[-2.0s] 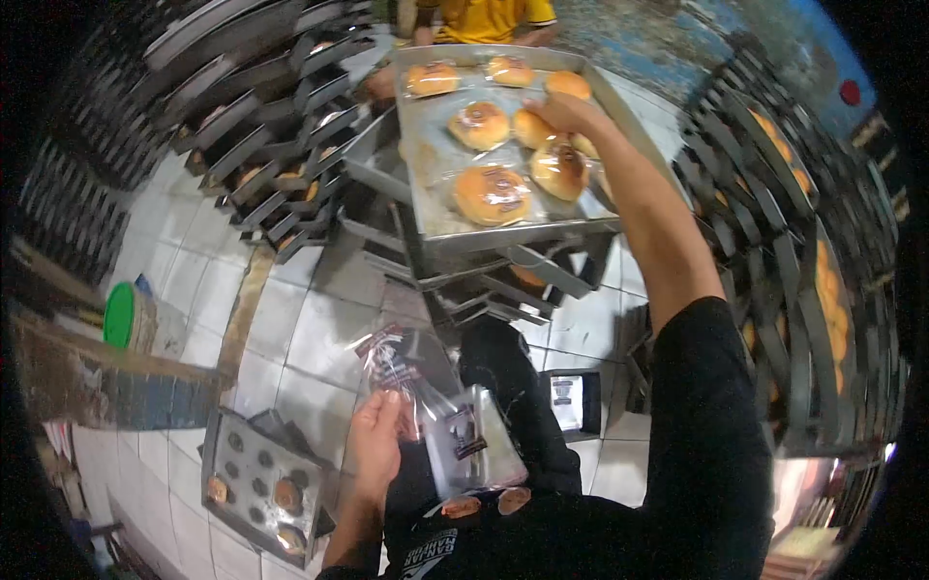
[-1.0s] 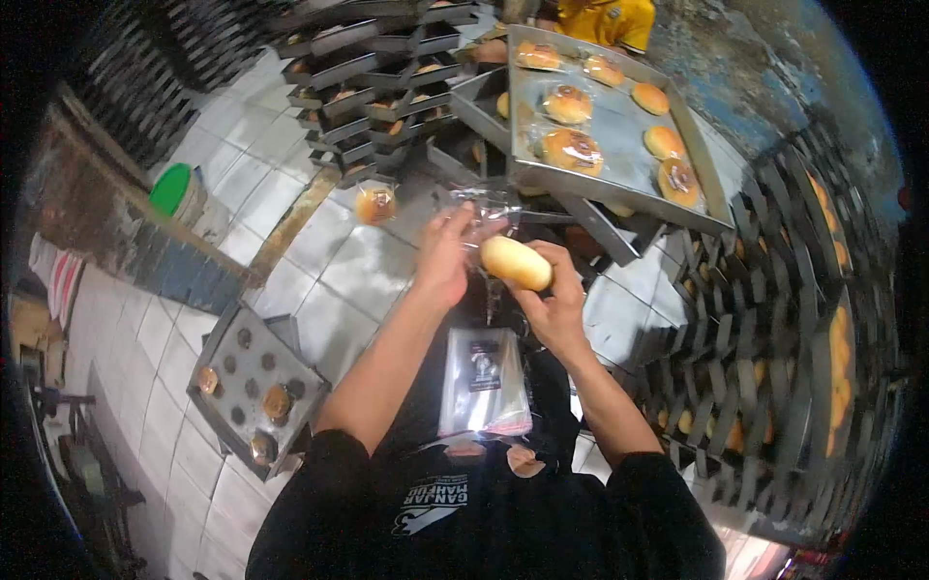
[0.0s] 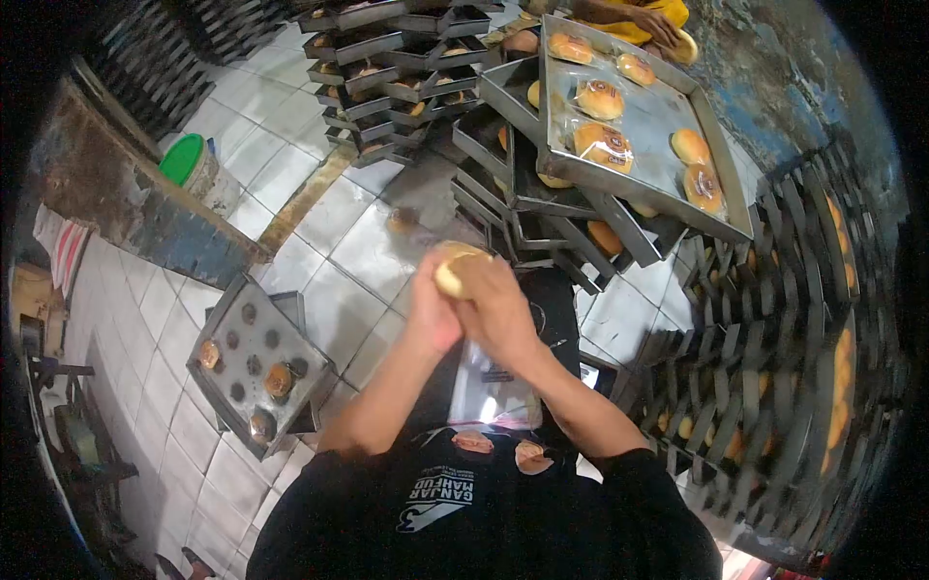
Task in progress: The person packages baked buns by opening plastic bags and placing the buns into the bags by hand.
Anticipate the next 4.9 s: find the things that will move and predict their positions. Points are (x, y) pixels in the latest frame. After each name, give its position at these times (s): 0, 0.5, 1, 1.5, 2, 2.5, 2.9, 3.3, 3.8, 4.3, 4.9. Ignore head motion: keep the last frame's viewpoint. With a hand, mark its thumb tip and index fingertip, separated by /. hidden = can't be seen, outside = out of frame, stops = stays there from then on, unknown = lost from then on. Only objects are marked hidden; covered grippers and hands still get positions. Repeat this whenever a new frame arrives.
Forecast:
golden bun: (459, 271) (464, 223) (462, 270) (477, 304) (485, 279) hidden hidden hidden (653, 104) stops
clear printed plastic bag: (436, 246) (464, 227) (467, 274) (476, 285) (485, 276) hidden hidden hidden (653, 104) stops
wrapped bun: (401, 220) (401, 220) (401, 220) (401, 220) (401, 220) (401, 220) (401, 221) (401, 223) (643, 92) (653, 146) (653, 146)
left hand: (440, 248)/(465, 246) (434, 225)/(466, 214) (419, 242)/(466, 241) (445, 238)/(457, 252) (441, 272)/(446, 289) (376, 224)/(366, 224) (407, 226)/(394, 203) (406, 226)/(385, 218) (648, 120)/(658, 54) (465, 398)/(484, 384) (486, 306)/(482, 317)
right hand: (467, 301)/(453, 269) (476, 269)/(461, 242) (491, 309)/(496, 286) (503, 250)/(520, 263) (504, 305)/(506, 291) (626, 266)/(633, 239) (523, 335)/(548, 296) (515, 329)/(539, 288) (529, 340)/(553, 309) (539, 410)/(569, 371) (699, 101)/(698, 117)

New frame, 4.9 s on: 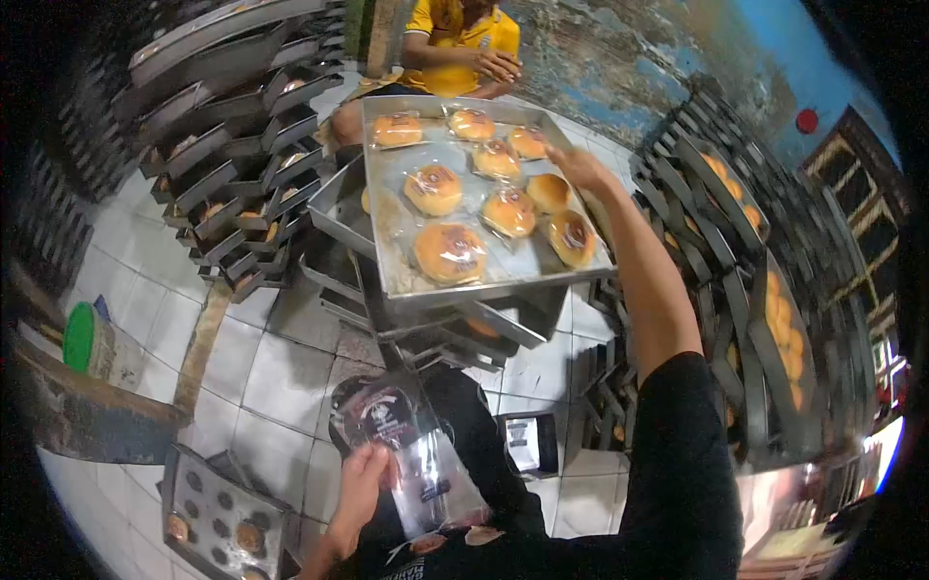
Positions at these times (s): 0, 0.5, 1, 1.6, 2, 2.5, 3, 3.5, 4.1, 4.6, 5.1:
golden bun: (547, 191) (570, 167) (407, 437) (348, 418) (355, 379) (339, 427) (373, 446) (403, 388) hidden hidden hidden
clear printed plastic bag: (386, 418) (366, 403) (362, 380) (327, 398) (359, 383) (349, 438) (366, 432) (406, 391) hidden hidden hidden
golden bun: hidden hidden hidden hidden hidden hidden hidden hidden (525, 291) (501, 268) (412, 453)
clear printed plastic bag: hidden hidden hidden hidden hidden hidden hidden hidden (433, 478) (363, 419) (370, 369)
left hand: (387, 450)/(388, 461) (362, 434)/(380, 441) (360, 384)/(372, 381) (333, 426)/(354, 401) (343, 384)/(361, 364) (291, 422)/(336, 406) (318, 401)/(336, 412) (343, 416)/(352, 407) (429, 507)/(419, 468) (359, 441)/(371, 444) (350, 367)/(360, 366)
right hand: (541, 145)/(546, 159) (578, 168)/(576, 164) (421, 452)/(420, 449) (383, 464)/(357, 434) (382, 420)/(359, 403) (397, 447)/(401, 429) (376, 401)/(389, 403) (451, 418)/(457, 435) (487, 503)/(481, 493) (492, 260)/(519, 247) (426, 466)/(421, 443)

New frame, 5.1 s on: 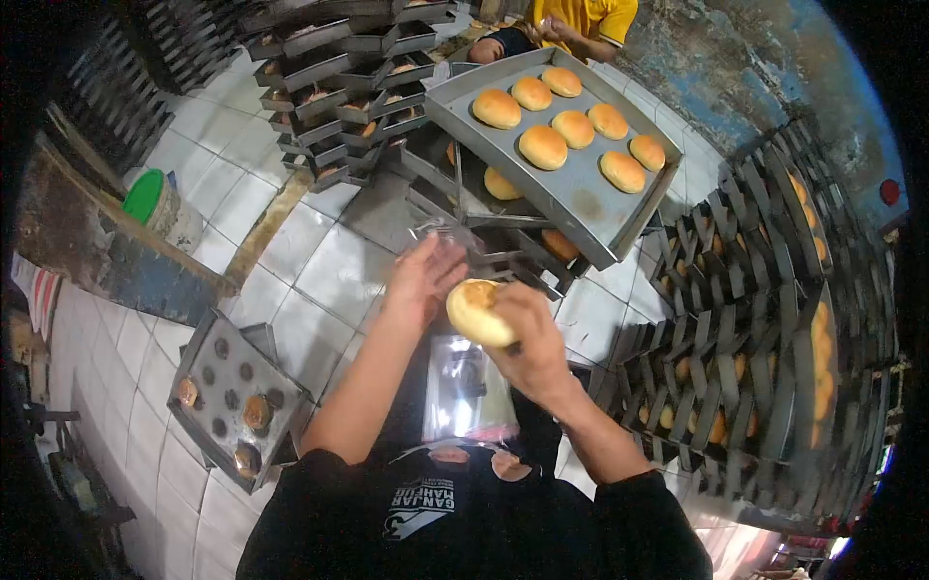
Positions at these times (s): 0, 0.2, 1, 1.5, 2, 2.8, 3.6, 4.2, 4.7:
golden bun: (480, 312) (494, 301) (430, 252) (425, 321) (438, 298) (597, 200) stops
clear printed plastic bag: (447, 252) (462, 258) (430, 258) (428, 318) (438, 286) (597, 200) stops
clear printed plastic bag: hidden hidden hidden hidden hidden hidden hidden (433, 305) (397, 261)
left hand: (434, 236)/(442, 241) (457, 250)/(479, 254) (393, 243)/(439, 238) (398, 290)/(426, 289) (393, 261)/(398, 274) (449, 384)/(457, 366) (472, 280)/(458, 219) (412, 306)/(422, 318) (378, 256)/(394, 257)
right hand: (486, 337)/(495, 301) (500, 321)/(509, 300) (443, 327)/(448, 317) (455, 333)/(461, 316) (477, 240)/(481, 270) (545, 362)/(554, 339) (530, 217)/(522, 179) (589, 120)/(595, 116) (540, 138)/(556, 121)

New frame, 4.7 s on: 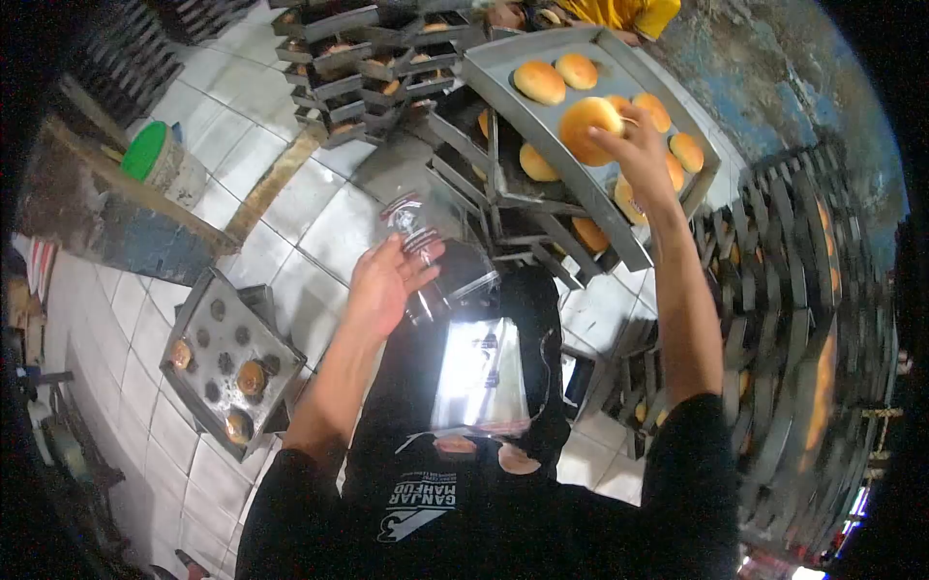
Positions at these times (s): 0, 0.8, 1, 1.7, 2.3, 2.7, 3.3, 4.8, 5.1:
golden bun: (591, 129) (445, 287) (432, 273) (444, 224) (456, 291) (453, 268) (581, 141) stops
clear printed plastic bag: (421, 239) (431, 219) (419, 238) (446, 233) (455, 280) (455, 256) (581, 141) stops
golden bun: (539, 81) (539, 81) (539, 81) (539, 81) (539, 81) (539, 81) (539, 81) (507, 261) (438, 268)
clear printed plastic bag: hidden hidden hidden hidden hidden hidden hidden (464, 198) (418, 209)
left hand: (399, 232)/(417, 234) (434, 237)/(474, 237) (415, 245)/(449, 241) (398, 206)/(448, 201) (439, 253)/(452, 257) (415, 252)/(412, 269) (478, 362)/(488, 322) (454, 209)/(485, 212) (422, 239)/(446, 238)
right hand: (594, 123)/(610, 107) (485, 316)/(477, 297) (448, 335)/(437, 293) (439, 393)/(452, 389) (502, 268)/(498, 260) (510, 258)/(517, 288) (603, 285)/(636, 257) (517, 293)/(523, 276) (448, 318)/(444, 274)

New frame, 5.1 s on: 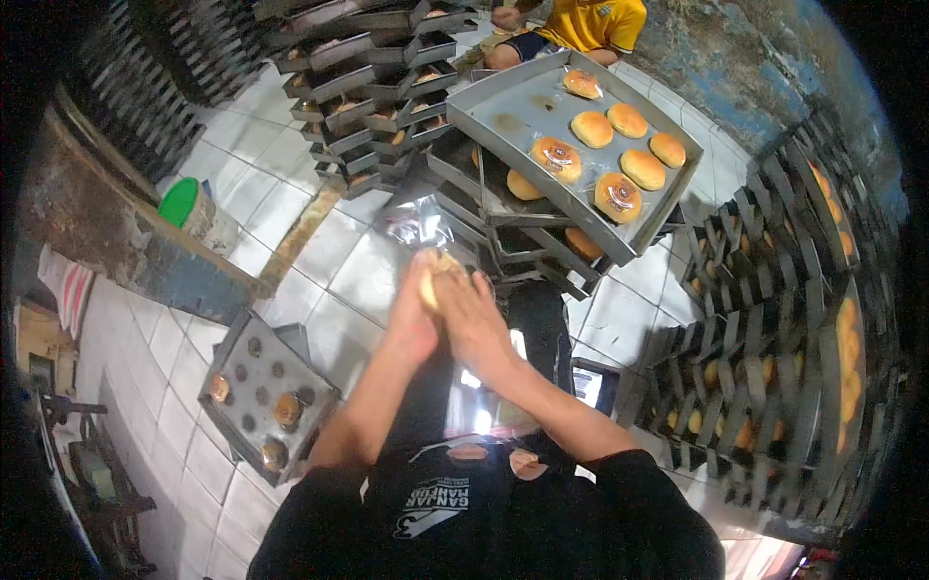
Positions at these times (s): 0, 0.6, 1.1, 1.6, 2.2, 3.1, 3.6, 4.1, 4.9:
golden bun: (440, 283) (447, 246) (425, 267) (466, 301) (457, 305) (497, 110) stops
clear printed plastic bag: (425, 239) (451, 250) (437, 278) (468, 292) (458, 305) (497, 110) stops
golden bun: (642, 168) (642, 168) (642, 168) (642, 168) (642, 168) (642, 168) (637, 172) (486, 298) (462, 247)
clear printed plastic bag: hidden hidden hidden hidden hidden (492, 311) (456, 274) (464, 252) (464, 252)
left hand: (421, 256)/(443, 255) (390, 240)/(448, 227) (394, 255)/(426, 251) (422, 271)/(442, 271) (413, 308)/(419, 313) (475, 334)/(480, 337) (444, 294)/(454, 302) (452, 235)/(467, 243) (448, 259)/(463, 245)
right hand: (448, 321)/(439, 281) (443, 322)/(445, 314) (447, 373)/(462, 368) (485, 270)/(486, 266) (484, 318)/(485, 333) (595, 193)/(597, 178) (634, 178)/(641, 165) (508, 311)/(505, 288) (470, 290)/(455, 255)

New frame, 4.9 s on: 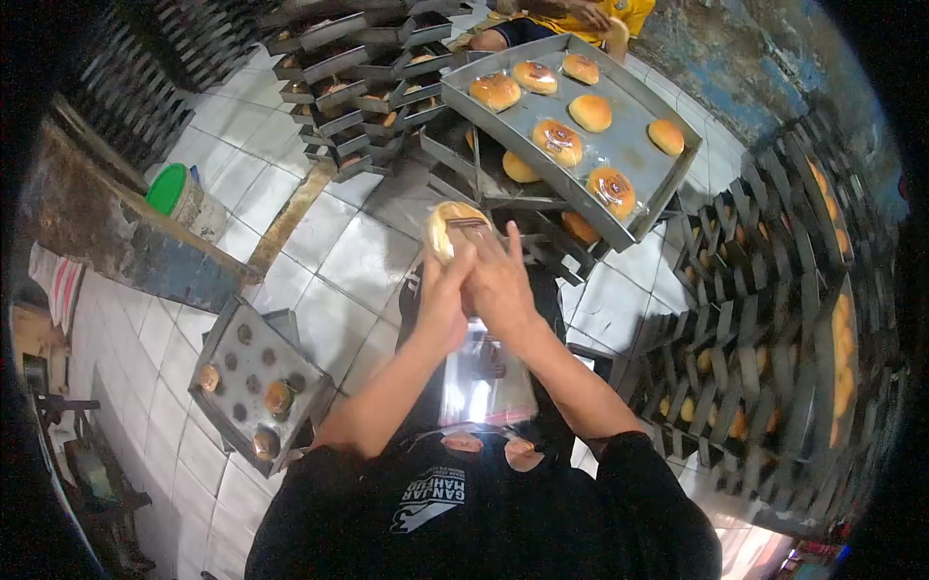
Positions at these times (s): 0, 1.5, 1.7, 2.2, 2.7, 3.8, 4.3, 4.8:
golden bun: (457, 231) (457, 273) (445, 294) (634, 144) stops
clear printed plastic bag: (459, 235) (456, 268) (445, 294) (634, 144) stops
golden bun: (589, 112) (589, 112) (589, 112) (589, 112) (589, 112) (588, 112) (582, 98) (475, 250)
clear printed plastic bag: hidden hidden hidden hidden hidden (458, 239) (406, 197) (451, 204)
left hand: (443, 242)/(458, 228) (397, 240)/(407, 254) (407, 299)/(413, 309) (472, 338)/(479, 304) (480, 358)/(486, 319) (449, 263)/(456, 276) (400, 224)/(416, 228) (441, 210)/(470, 214)
right hand: (466, 275)/(451, 238) (493, 222)/(498, 252) (475, 308)/(478, 323) (586, 294)/(606, 263) (546, 348)/(553, 340) (582, 84)/(588, 97) (562, 103)/(577, 91) (486, 270)/(484, 252)

